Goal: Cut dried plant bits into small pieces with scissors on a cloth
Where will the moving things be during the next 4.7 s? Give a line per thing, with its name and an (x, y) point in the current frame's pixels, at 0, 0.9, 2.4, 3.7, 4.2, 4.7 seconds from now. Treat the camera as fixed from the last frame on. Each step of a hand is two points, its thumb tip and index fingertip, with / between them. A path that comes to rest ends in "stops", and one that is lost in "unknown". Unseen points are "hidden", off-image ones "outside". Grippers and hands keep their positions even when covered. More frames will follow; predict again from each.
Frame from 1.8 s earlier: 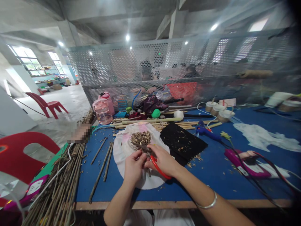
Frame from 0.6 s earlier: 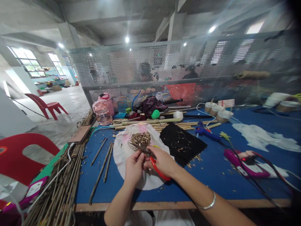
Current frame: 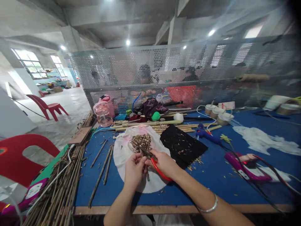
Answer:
short dried twig: (146, 168) (143, 158) (143, 159) (143, 161) (143, 157) (145, 164)
right hand: (146, 161)/(148, 158) (145, 169)/(146, 151) (145, 166)/(147, 153) (146, 164)/(147, 151) (143, 169)/(146, 150) (144, 161)/(147, 158)

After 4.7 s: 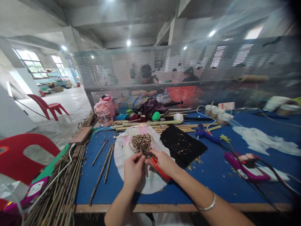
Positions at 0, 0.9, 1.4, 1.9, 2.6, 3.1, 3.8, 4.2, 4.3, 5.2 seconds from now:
short dried twig: (145, 163) (143, 156) (142, 156) (146, 166) (142, 156) (144, 165) (142, 156) (142, 155) (142, 156) (144, 163)
right hand: (144, 161)/(147, 158) (143, 168)/(146, 148) (143, 169)/(145, 149) (145, 161)/(147, 155) (143, 167)/(146, 150) (145, 163)/(148, 158) (143, 166)/(147, 151) (143, 168)/(146, 149) (142, 169)/(146, 149) (145, 161)/(147, 155)

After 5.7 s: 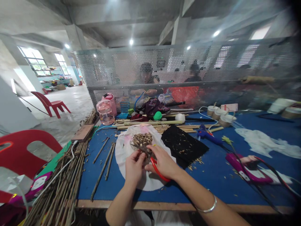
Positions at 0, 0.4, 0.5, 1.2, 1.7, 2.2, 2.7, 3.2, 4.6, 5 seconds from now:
right hand: (144, 167)/(147, 148) (143, 167)/(146, 148) (143, 166)/(146, 148) (144, 164)/(147, 151) (147, 158)/(148, 151) (144, 167)/(147, 148) (144, 164)/(146, 153) (147, 159)/(149, 150) (144, 170)/(146, 148) (145, 169)/(147, 147)

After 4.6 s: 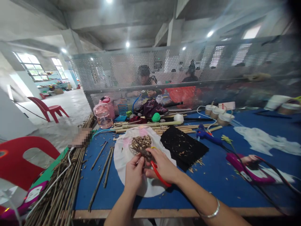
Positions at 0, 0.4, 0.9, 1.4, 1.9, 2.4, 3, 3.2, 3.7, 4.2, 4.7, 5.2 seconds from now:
left hand: (147, 156)/(147, 154) (147, 156)/(147, 154) (146, 156)/(146, 153) (147, 157)/(145, 154) (147, 158)/(145, 155) (146, 156)/(145, 153) (146, 157)/(147, 154) (146, 157)/(146, 156) (145, 156)/(143, 154) (146, 157)/(143, 157) stops
right hand: (144, 174)/(146, 151) (144, 173)/(146, 150) (144, 166)/(148, 159) (145, 170)/(147, 152) (144, 169)/(148, 156) (146, 164)/(149, 159) (144, 169)/(146, 155) (144, 169)/(146, 160) (146, 164)/(148, 159) (144, 171)/(147, 152) (145, 169)/(149, 160) (147, 166)/(149, 156)

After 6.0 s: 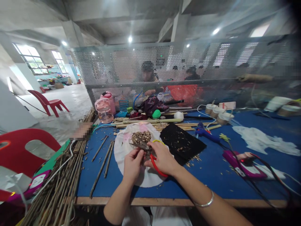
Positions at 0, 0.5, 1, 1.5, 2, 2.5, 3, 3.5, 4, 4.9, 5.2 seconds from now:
red and yellow handled scissors: (150, 153) (150, 155) (155, 156) (171, 153) (152, 160) (152, 161) (155, 160) (149, 159) stops
short dried twig: (141, 149) (141, 150) (145, 153) (141, 155) (145, 158) (143, 159) (143, 156) (141, 156) (142, 155) (141, 153) (142, 156)
left hand: (146, 150)/(146, 151) (145, 150)/(144, 150) (149, 152)/(146, 150) (147, 156)/(143, 154) (149, 159)/(145, 158) (148, 158)/(144, 158) (146, 156)/(146, 158) (146, 156)/(147, 157) (148, 156)/(148, 154) (146, 154)/(147, 154) (148, 156)/(148, 157)
right hand: (144, 163)/(147, 145) (144, 161)/(148, 154) (150, 163)/(153, 155) (165, 159)/(166, 148) (147, 174)/(150, 153) (146, 170)/(151, 160) (149, 171)/(151, 157) (144, 171)/(146, 157) (144, 169)/(148, 161) (145, 170)/(148, 158) (144, 174)/(147, 152)

